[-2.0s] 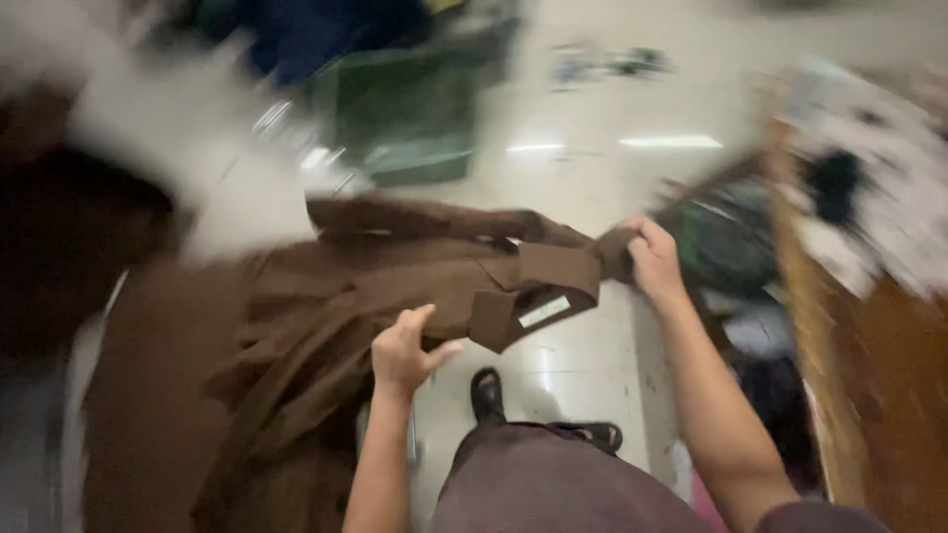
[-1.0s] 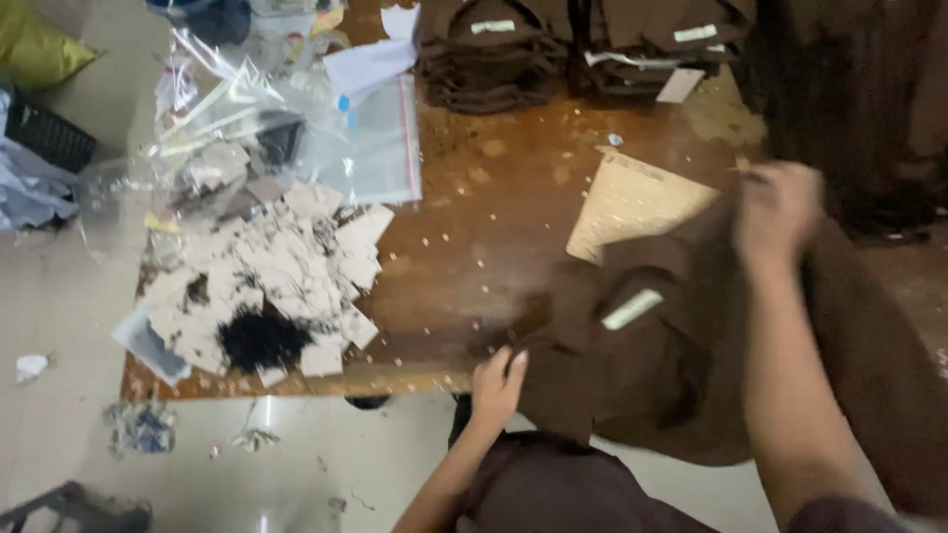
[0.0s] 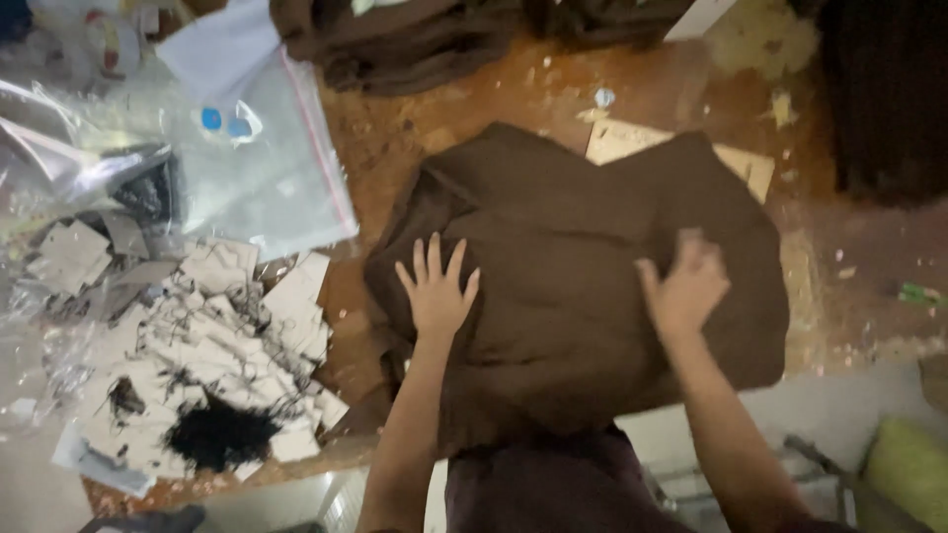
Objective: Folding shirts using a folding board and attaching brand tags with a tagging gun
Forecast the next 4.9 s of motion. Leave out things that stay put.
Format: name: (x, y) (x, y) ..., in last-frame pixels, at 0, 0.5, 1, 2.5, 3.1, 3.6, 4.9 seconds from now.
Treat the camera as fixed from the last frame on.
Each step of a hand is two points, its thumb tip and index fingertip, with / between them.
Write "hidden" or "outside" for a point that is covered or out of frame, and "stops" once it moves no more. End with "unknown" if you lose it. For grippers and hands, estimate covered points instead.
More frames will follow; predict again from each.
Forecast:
brown long-sleeved shirt: (570, 281) (588, 289) (579, 281) (561, 315) (561, 315) (561, 315) (566, 332)
wooden folding board: (652, 148) (652, 148) (652, 148) (870, 89) (500, 381) (408, 354) (388, 319)
left hand: (477, 271)/(462, 241) (412, 361)/(402, 363) (445, 267)/(420, 242) (590, 338)/(579, 303) (341, 508)/(337, 477) (333, 448)/(319, 430) (350, 428)/(309, 414)
right hand: (644, 264)/(693, 228) (603, 261)/(617, 216) (651, 219)/(666, 181) outside (499, 354)/(505, 342) (437, 376)/(431, 347) (717, 382)/(722, 373)

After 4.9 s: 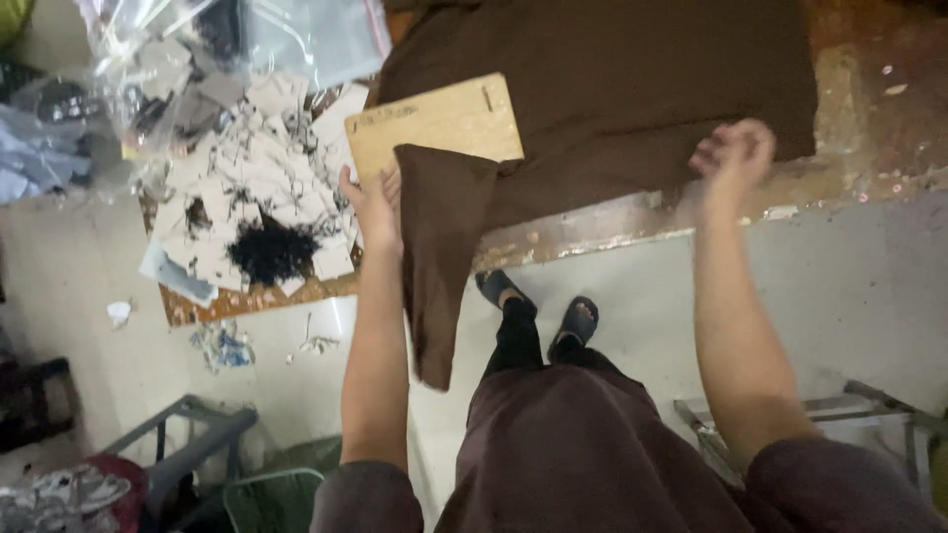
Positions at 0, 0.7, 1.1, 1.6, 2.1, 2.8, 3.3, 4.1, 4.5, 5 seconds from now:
brown long-sleeved shirt: (585, 118) (574, 96) (582, 73) (585, 73) (588, 96) (577, 129) (566, 132) (576, 130) (575, 140) (562, 136)
left hand: (380, 168)/(346, 165) (485, 216)/(468, 220) (469, 196)/(458, 178) (421, 81)/(409, 73) (429, 59)/(412, 75) (430, 163)/(425, 159) (464, 124)/(467, 108) (439, 183)/(417, 161) (585, 156)/(569, 134) (814, 154)/(801, 112)
right hand: (733, 131)/(740, 125) (493, 266)/(489, 247) (593, 11)/outside outside outside (416, 48)/(424, 35) (637, 266)/(637, 273) (431, 106)/(443, 73) (757, 30)/(768, 3) (764, 34)/(768, 20)

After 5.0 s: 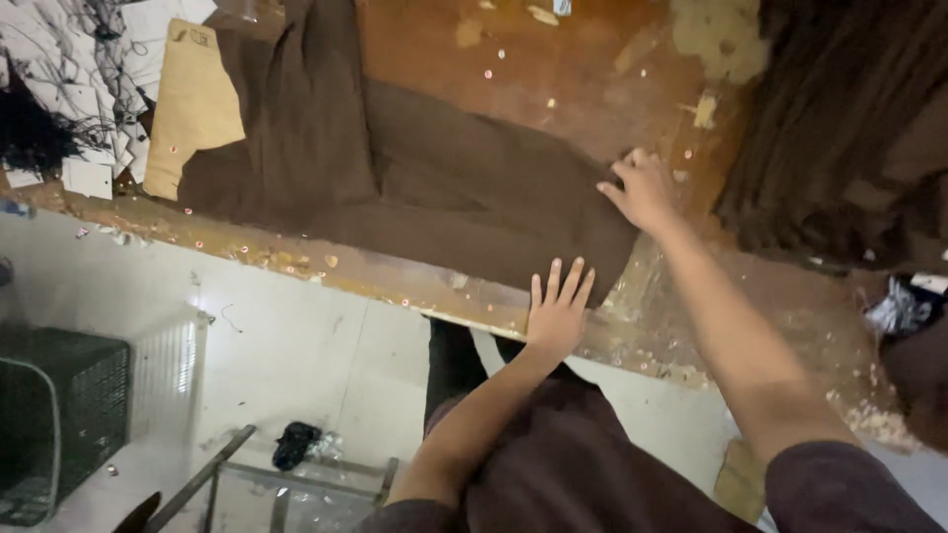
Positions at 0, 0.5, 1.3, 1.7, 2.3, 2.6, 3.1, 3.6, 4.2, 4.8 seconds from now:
brown long-sleeved shirt: (415, 170) (414, 178) (354, 161) (280, 147) (230, 104) (304, 149) (326, 156) (305, 122) (306, 110) (269, 68)
wooden folding board: (193, 107) (193, 107) (193, 107) (193, 107) (310, 182) (374, 223) (389, 239) (407, 227) (555, 227) (554, 197)
left hand: (584, 313)/(591, 272) (563, 296)/(568, 296) (453, 247)/(448, 231) (166, 176)/(195, 195) (148, 211)/(128, 212) (287, 270)/(285, 249) (182, 137)/(134, 129) (291, 186)/(286, 152) (301, 185)/(289, 155) (189, 131)/(193, 110)
right hand: (602, 188)/(613, 176) (602, 167)/(609, 154) (464, 189)/(460, 182) (137, 98)/(130, 88) (221, 45)/outside (337, 120)/(325, 115) (285, 36)/outside (402, 229)/(401, 234) (617, 255)/(627, 257) (230, 114)/(245, 73)

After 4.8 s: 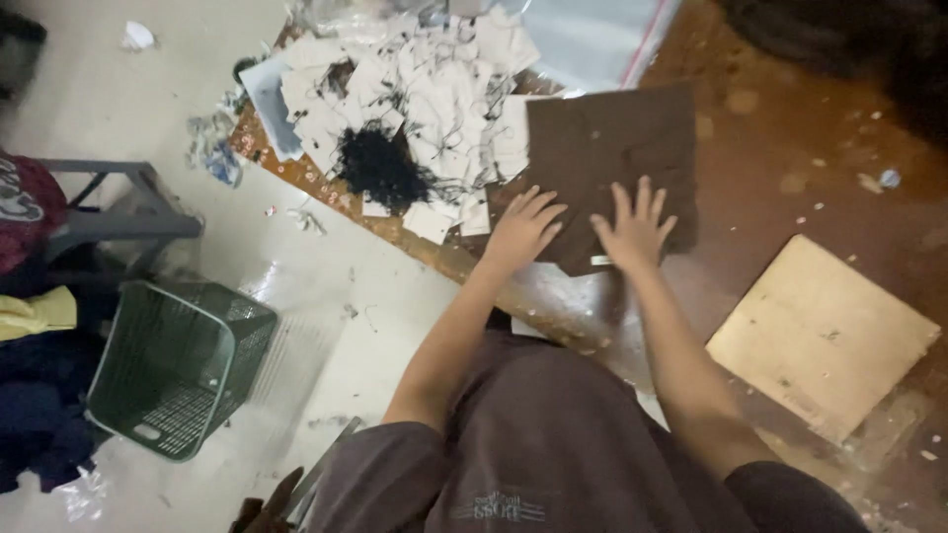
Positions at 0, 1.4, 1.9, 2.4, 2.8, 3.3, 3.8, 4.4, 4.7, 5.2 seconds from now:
white paper brand tag: hidden (501, 215) (483, 211) (498, 197) (646, 240) (716, 271) (683, 360) (707, 333) stops
left hand: (560, 226)/(564, 208) (460, 214)/(449, 189) (498, 200)/(490, 187) (511, 190)/(503, 175) (637, 234)/(635, 188) (688, 254)/(691, 244) (633, 346)/(655, 348) (618, 262)/(616, 258) (618, 259)/(624, 259) (619, 255)/(617, 253)
right hand: (596, 219)/(618, 187) (507, 220)/(518, 201) (507, 213)/(501, 209) (619, 212)/(609, 223) (663, 234)/(671, 219) (710, 246)/(704, 249) (746, 281)/(741, 287) (617, 268)/(610, 269) (613, 259)/(606, 259) (621, 271)/(615, 271)

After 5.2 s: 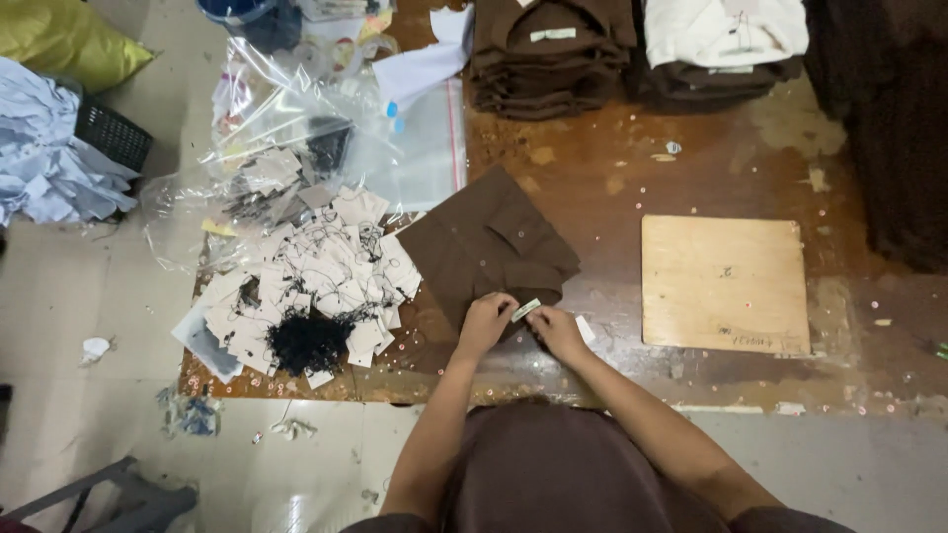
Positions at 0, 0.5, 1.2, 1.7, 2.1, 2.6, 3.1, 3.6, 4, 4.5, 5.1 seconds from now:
brown long-sleeved shirt: (490, 249) (490, 249) (490, 249) (490, 249) (490, 249) (488, 245) (507, 254) (520, 288) (579, 31) outside outside
white paper brand tag: (584, 330) (563, 331) (539, 333) (537, 331) (538, 328) (533, 319) (485, 278) (485, 300) (523, 81) outside outside
left hand: (516, 305)/(516, 304) (492, 287)/(495, 284) (518, 301)/(510, 269) (520, 297)/(509, 264) (523, 294)/(520, 263) (510, 295)/(494, 279) (478, 297)/(482, 279) (485, 298)/(454, 284) (523, 77)/(482, 38) (479, 24)/outside outside
right hand: (532, 316)/(529, 318) (553, 337)/(544, 331) (528, 301)/(529, 298) (529, 297)/(527, 299) (528, 295)/(526, 298) (534, 321)/(554, 305) (510, 258)/(509, 216) (551, 277)/(563, 268) (615, 12)/outside (629, 38)/(631, 18) (461, 488)/(438, 478)

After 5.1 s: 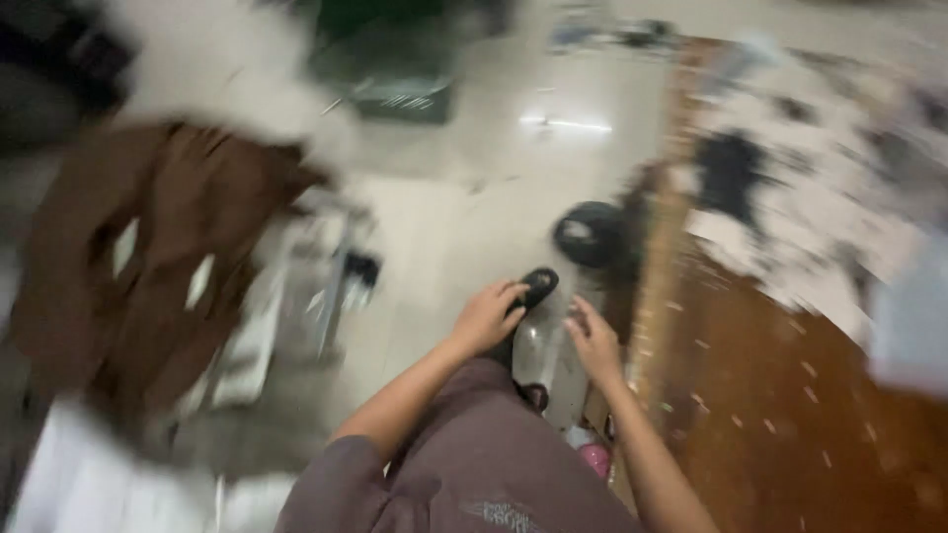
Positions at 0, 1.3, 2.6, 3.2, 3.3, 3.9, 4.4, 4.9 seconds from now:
wooden folding board: hidden hidden hidden hidden hidden outside outside (713, 503)
brown long-sleeved shirt: (156, 259) (190, 187) outside (766, 519) outside (773, 529) (769, 462) (730, 491)
left hand: (524, 311)/(528, 288) (235, 179)/(238, 173) (691, 304)/(698, 288) (844, 452)/(872, 443) (852, 484)/(881, 476) outside (767, 342)/(785, 340) (799, 338)/(827, 343)
right hand: (569, 320)/(576, 298) (478, 275)/(478, 275) (902, 431)/(930, 430) outside outside outside outside outside

